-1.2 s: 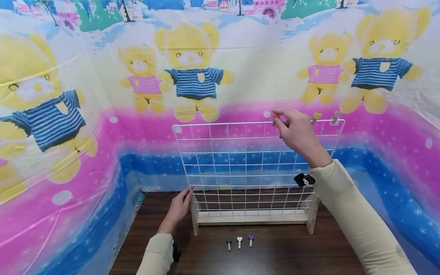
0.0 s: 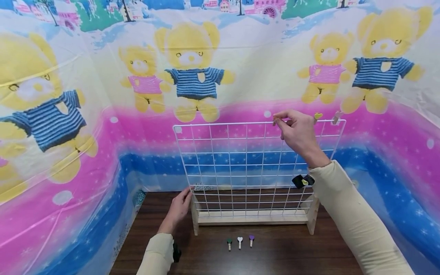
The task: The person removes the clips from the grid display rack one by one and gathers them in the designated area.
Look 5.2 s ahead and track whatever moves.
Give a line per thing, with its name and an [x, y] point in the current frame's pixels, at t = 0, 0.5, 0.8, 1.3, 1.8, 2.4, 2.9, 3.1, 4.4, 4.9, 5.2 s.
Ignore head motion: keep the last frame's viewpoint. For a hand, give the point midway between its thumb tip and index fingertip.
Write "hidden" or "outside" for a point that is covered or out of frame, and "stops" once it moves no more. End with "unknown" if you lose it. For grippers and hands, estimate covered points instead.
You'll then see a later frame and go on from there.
orange heart clip: [275, 121] [275, 121] [275, 121] [281, 116] [277, 140] [274, 175] [269, 206] [267, 215] [263, 243] stops
right hand: [266, 119] [267, 119] [268, 117] [274, 113] [270, 137] [266, 171] [260, 201] [259, 210] [255, 236] stops

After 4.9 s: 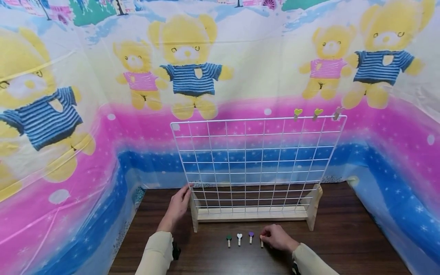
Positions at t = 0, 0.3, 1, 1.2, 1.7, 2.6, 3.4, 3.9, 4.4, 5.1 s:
right hand: [254, 233] [254, 232] [256, 229] [259, 225] [267, 206] [277, 166] [290, 126] [289, 112] stops

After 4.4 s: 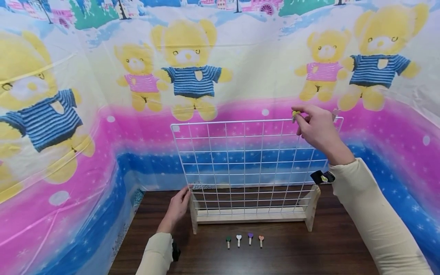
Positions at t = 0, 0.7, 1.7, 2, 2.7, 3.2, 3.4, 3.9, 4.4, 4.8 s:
yellow heart clip: [295, 116] [294, 117] [294, 147] [290, 161] [280, 197] [277, 219] [276, 226] [275, 237] stops
right hand: [283, 114] [284, 116] [283, 146] [280, 160] [271, 193] [267, 213] [267, 219] [266, 229] stops

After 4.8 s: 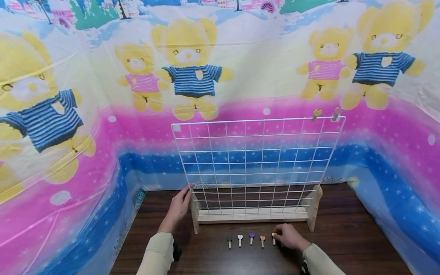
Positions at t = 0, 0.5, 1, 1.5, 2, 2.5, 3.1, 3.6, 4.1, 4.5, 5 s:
right hand: [266, 231] [266, 231] [267, 229] [274, 213] [281, 193] [291, 172] [304, 144] [309, 121] [306, 111] stops

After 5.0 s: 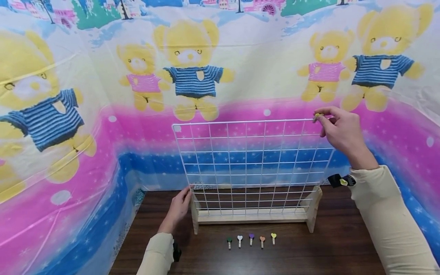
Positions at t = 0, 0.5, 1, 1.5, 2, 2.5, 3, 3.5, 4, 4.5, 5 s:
yellow heart clip: [316, 118] [317, 120] [310, 144] [301, 167] [292, 190] [288, 209] [287, 225] [285, 234] [284, 237] stops
right hand: [306, 115] [306, 118] [299, 143] [290, 164] [283, 186] [279, 204] [278, 217] [277, 227] [275, 230] stops

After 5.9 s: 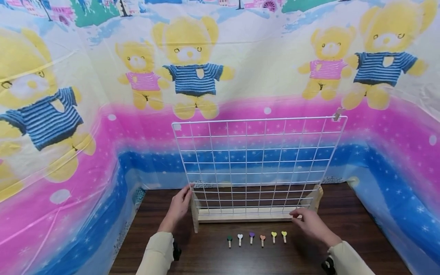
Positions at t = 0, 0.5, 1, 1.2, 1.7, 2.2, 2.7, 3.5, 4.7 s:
pale pink heart clip: [338, 115] [338, 115] [338, 115] [338, 115] [338, 115] [338, 115] [337, 114] [336, 115] [328, 151]
right hand: [284, 212] [296, 192] [309, 168] [314, 158] [326, 133] [332, 118] [328, 109] [326, 112] [318, 148]

